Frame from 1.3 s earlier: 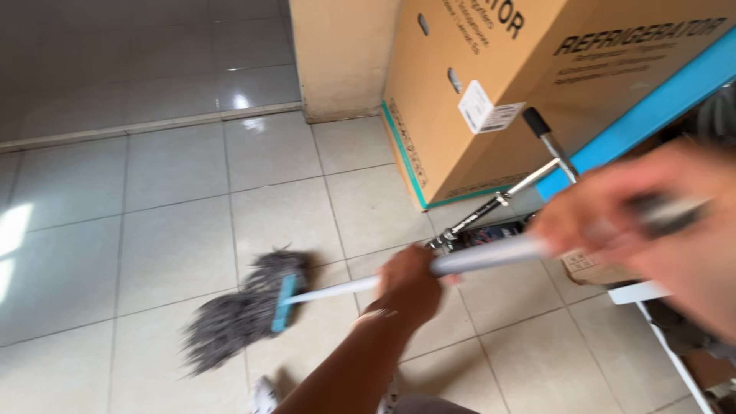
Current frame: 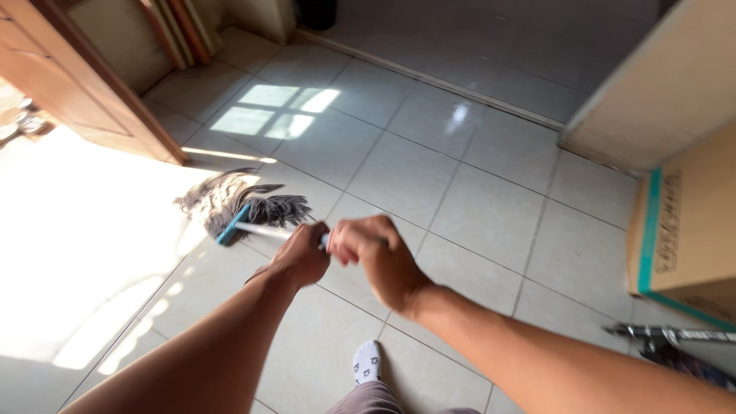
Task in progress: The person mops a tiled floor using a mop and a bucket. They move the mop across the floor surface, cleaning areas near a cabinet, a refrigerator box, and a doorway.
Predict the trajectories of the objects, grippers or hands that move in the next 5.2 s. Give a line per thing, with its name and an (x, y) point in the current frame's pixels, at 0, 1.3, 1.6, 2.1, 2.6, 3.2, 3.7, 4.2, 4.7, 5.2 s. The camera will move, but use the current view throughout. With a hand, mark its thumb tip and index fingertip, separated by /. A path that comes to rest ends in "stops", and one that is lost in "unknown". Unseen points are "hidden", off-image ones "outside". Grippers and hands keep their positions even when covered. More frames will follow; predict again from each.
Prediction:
grey string mop with blue clamp and silver handle: (238, 224) (58, 318) (22, 310) outside outside outside outside outside outside hidden
left hand: (331, 249)/(331, 240) (236, 296)/(243, 280) (176, 312)/(181, 292) outside outside outside outside outside outside unknown
right hand: (345, 241)/(363, 259) (133, 321)/(167, 368) (67, 347)/(98, 371) outside outside outside unknown

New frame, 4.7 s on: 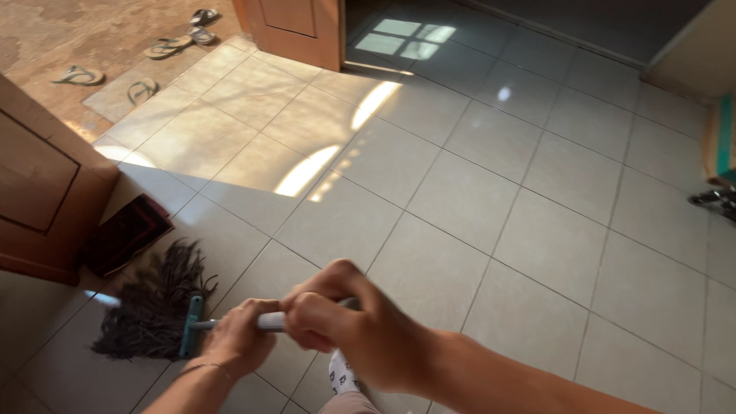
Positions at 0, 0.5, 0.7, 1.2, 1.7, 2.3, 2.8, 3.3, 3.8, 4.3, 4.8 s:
grey string mop with blue clamp and silver handle: (193, 325) (446, 412) outside outside outside outside outside outside outside outside hidden
left hand: (267, 326)/(284, 306) (579, 369)/(602, 381) (539, 379)/(538, 376) outside (260, 380)/(276, 372) outside (344, 281)/(354, 271) outside outside outside outside
right hand: (297, 306)/(310, 331) outside outside outside (291, 232)/(283, 283) (187, 399)/(197, 413) (369, 213)/(374, 239) outside unknown

